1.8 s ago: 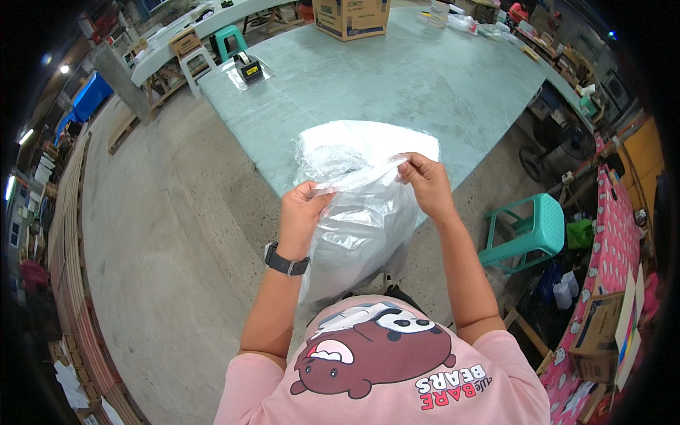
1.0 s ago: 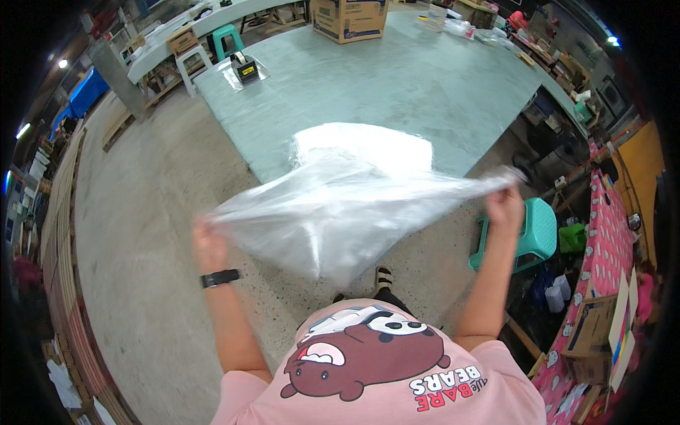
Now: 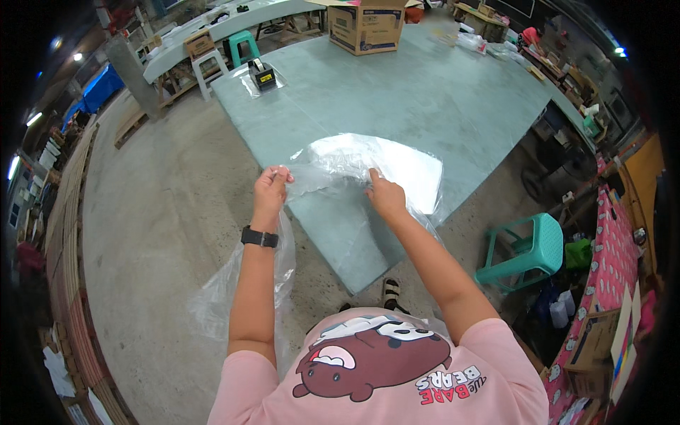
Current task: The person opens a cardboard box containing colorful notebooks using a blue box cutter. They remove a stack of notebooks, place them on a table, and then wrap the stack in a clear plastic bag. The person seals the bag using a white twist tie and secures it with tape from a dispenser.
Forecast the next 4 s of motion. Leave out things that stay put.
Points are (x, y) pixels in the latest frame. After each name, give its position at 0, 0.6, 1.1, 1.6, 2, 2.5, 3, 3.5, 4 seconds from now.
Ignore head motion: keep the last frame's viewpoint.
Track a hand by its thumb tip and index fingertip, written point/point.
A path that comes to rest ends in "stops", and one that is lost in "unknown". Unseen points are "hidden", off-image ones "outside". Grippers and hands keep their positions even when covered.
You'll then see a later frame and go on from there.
clear plastic bag: (409, 228) (407, 279) (408, 246) hidden hidden hidden (575, 178) (583, 198) (597, 197)
clear plastic bag: (234, 287) (227, 200) (164, 207) (469, 221) (509, 234) (532, 180) (567, 179) (582, 206) (615, 235)
left hand: (282, 168)/(286, 170) (123, 182)/(132, 178) (269, 178)/(265, 176) (544, 247)/(544, 229) (556, 209)/(549, 208) (567, 170)/(566, 164) (561, 149)/(561, 151) (589, 166)/(590, 170) (630, 216)/(632, 219)
right hand: (370, 191)/(374, 174) (358, 171)/(354, 155) (349, 195)/(342, 167) (534, 230)/(530, 227) (541, 224)/(539, 221) (553, 165)/(551, 165) (593, 178)/(591, 180) (589, 205)/(589, 208) (605, 212)/(605, 215)

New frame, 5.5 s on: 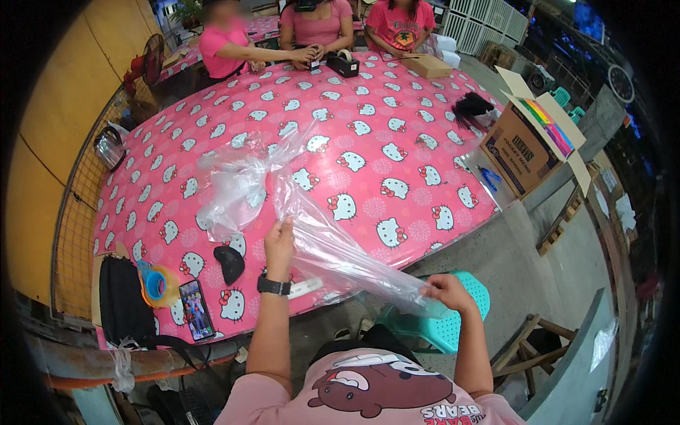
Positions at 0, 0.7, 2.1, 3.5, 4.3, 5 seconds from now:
clear plastic bag: (345, 255) (426, 321) (370, 385) (381, 371) (478, 340) (466, 327)
black tape dispenser: hidden hidden (319, 225) (343, 239) (473, 312) (418, 166)
left hand: (288, 219)/(295, 231) (426, 328)/(434, 319) (324, 226)/(316, 223) (348, 237)/(330, 234) (471, 295)/(455, 282) (425, 188)/(414, 168)
right hand: (423, 293)/(429, 292) (439, 324)/(439, 311) (398, 372)/(397, 369) (409, 363)/(407, 359) (493, 352)/(493, 347) (474, 342)/(476, 337)

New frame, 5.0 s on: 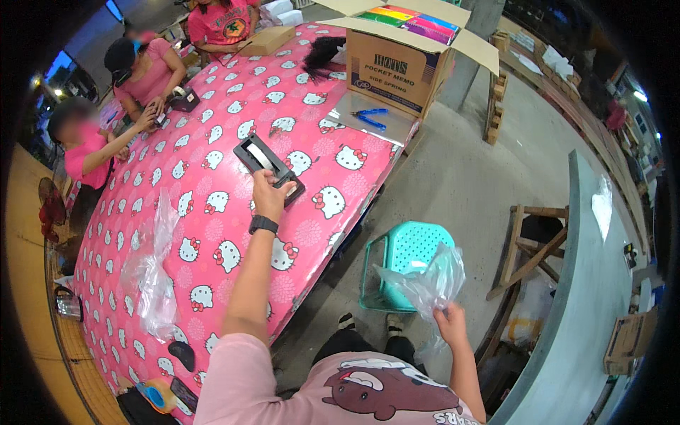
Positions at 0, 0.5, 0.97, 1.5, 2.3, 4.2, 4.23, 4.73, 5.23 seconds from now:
clear plastic bag: (430, 285) (357, 259) (349, 220) (385, 229) (409, 180) (428, 189) (425, 188) (417, 197) (415, 200)
left hand: (292, 183)/(267, 173) (317, 240)/(322, 225) (280, 163)/(291, 164) (442, 205)/(436, 183) (452, 177)/(444, 160) (445, 193)/(444, 196) (441, 194)/(439, 197) (428, 199)/(427, 202) (422, 203)/(421, 206)
right hand: (436, 310)/(437, 303) (391, 232)/(390, 227) (468, 231)/(468, 225) (476, 159)/(466, 153) (469, 189)/(466, 193) (493, 272)/(490, 277) (492, 291)/(490, 296) (449, 371)/(441, 375) (447, 373)/(437, 376)

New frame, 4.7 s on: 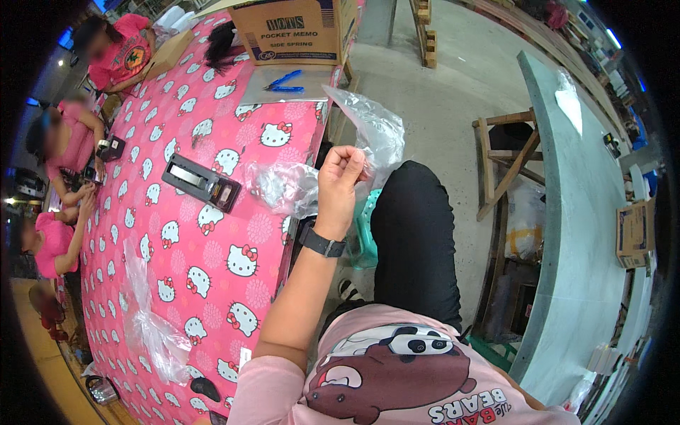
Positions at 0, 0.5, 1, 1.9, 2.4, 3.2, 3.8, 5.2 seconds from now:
clear plastic bag: (345, 154) (345, 158) (344, 159) (394, 160) (429, 172) (418, 122) (416, 172) (401, 182)
left hand: (358, 152)/(359, 155) (353, 159)/(355, 162) (352, 161)/(355, 164) (367, 180)/(365, 182) (420, 151)/(419, 135) (372, 155)/(375, 152) (364, 196)/(370, 181) (349, 214)/(351, 195)
right hand: (457, 319)/(450, 325) (455, 321)/(447, 325) (457, 332)/(447, 337) (478, 124)/(473, 124) (420, 111)/(424, 115) (445, 152)/(445, 149) (445, 196)/(445, 194) (457, 206)/(454, 202)

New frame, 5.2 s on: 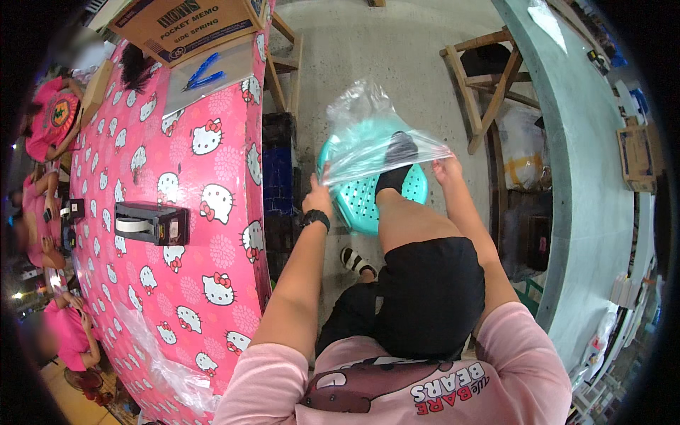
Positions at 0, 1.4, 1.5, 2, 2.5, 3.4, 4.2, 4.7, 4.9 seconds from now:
clear plastic bag: (374, 138) (380, 180) (382, 178) (382, 187) (379, 171) (369, 120) (364, 128) (363, 153) (355, 174)
left hand: (324, 191)/(320, 169) (356, 218)/(342, 194) (356, 214)/(330, 184) (398, 177)/(393, 172) (398, 169)/(362, 128) (386, 112)/(400, 124) (324, 103)/(337, 123) (275, 127)/(288, 147) (383, 94)/(380, 109)
right hand: (447, 150)/(442, 145) (478, 140)/(474, 144) (490, 135)/(487, 139) (395, 193)/(396, 187) (394, 151)/(395, 151) (366, 130)/(359, 133) (421, 125)/(430, 129) (438, 99)/(434, 108) (367, 138)/(362, 135)

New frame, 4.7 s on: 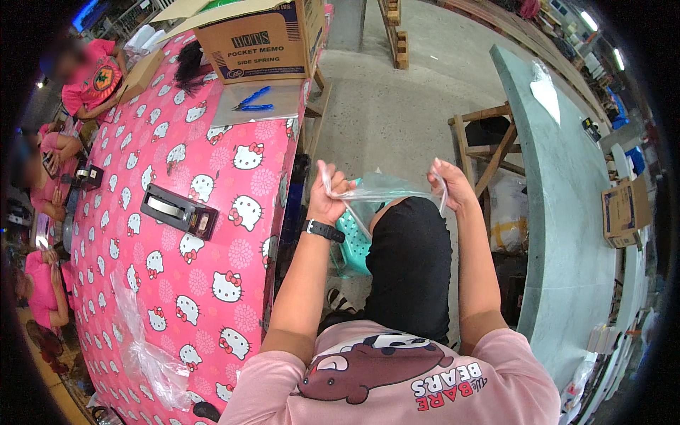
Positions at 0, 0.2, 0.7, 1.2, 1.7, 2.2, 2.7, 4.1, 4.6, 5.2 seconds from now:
clear plastic bag: (377, 197) (369, 211) (384, 180) (386, 186) (384, 187) (384, 190) (379, 184) (387, 209) (399, 208) (387, 193)
left hand: (317, 163)/(324, 180) (401, 156)/(396, 166) (382, 179)/(391, 184) (377, 171)/(381, 192) (377, 175)/(382, 192) (382, 174)/(386, 191) (392, 184)/(392, 193) (382, 200)/(370, 197) (386, 180)/(385, 189) (372, 174)/(370, 180)
right hand: (438, 165)/(434, 171) (382, 186)/(378, 184) (399, 152)/(392, 152) (419, 191)/(418, 193) (411, 172)/(414, 180) (438, 161)/(435, 168) (390, 185)/(375, 175) (424, 181)/(419, 181) (432, 203)/(437, 207) (425, 166)/(429, 181)

